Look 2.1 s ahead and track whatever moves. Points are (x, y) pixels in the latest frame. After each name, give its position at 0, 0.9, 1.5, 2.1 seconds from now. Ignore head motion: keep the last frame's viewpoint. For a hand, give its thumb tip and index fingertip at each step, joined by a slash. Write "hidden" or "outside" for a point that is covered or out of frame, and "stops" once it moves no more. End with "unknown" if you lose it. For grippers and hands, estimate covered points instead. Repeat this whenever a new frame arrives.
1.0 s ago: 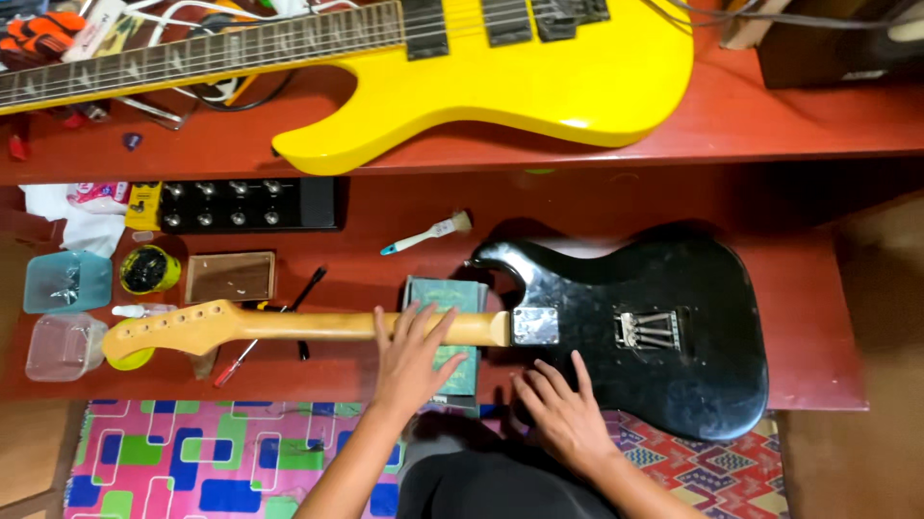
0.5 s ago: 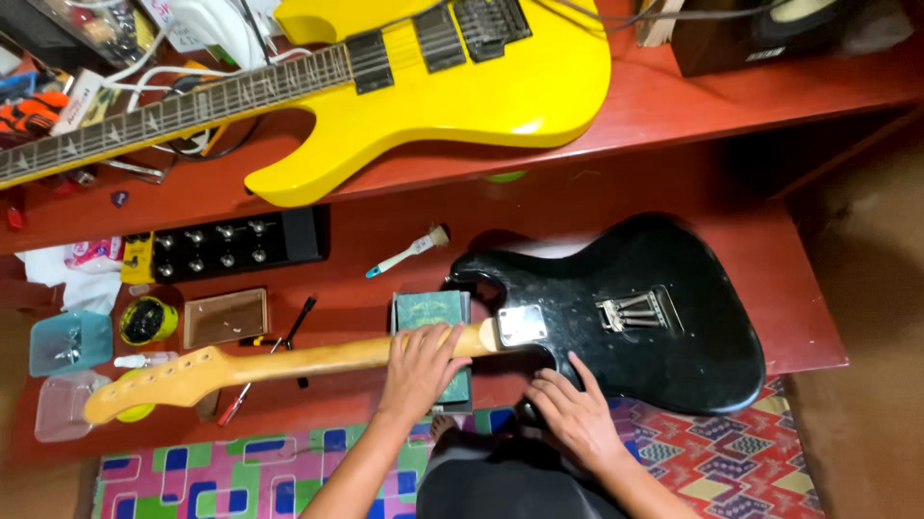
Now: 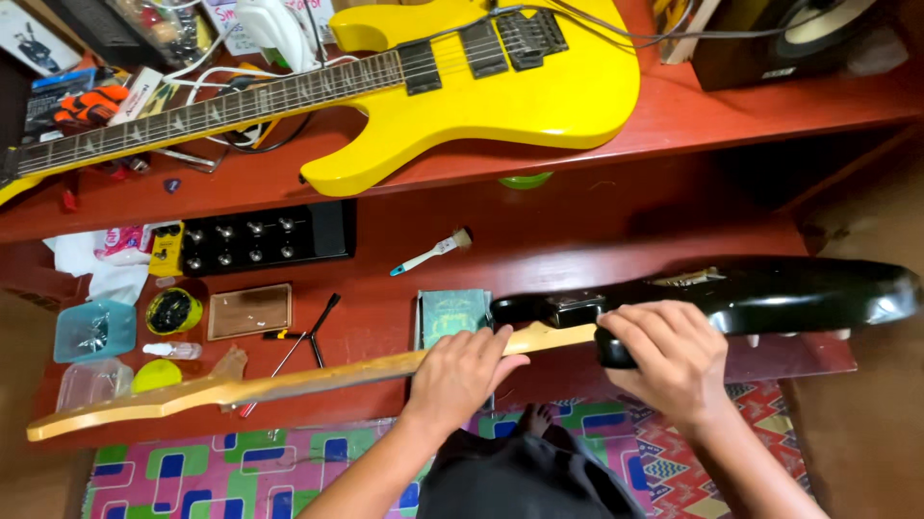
left hand: (525, 359)/(509, 330) (500, 357)/(489, 332) (502, 334)/(496, 313) (493, 342)/(482, 311)
right hand: (600, 348)/(605, 317) (560, 288)/(561, 268) (581, 315)/(584, 284) (578, 388)/(573, 378)

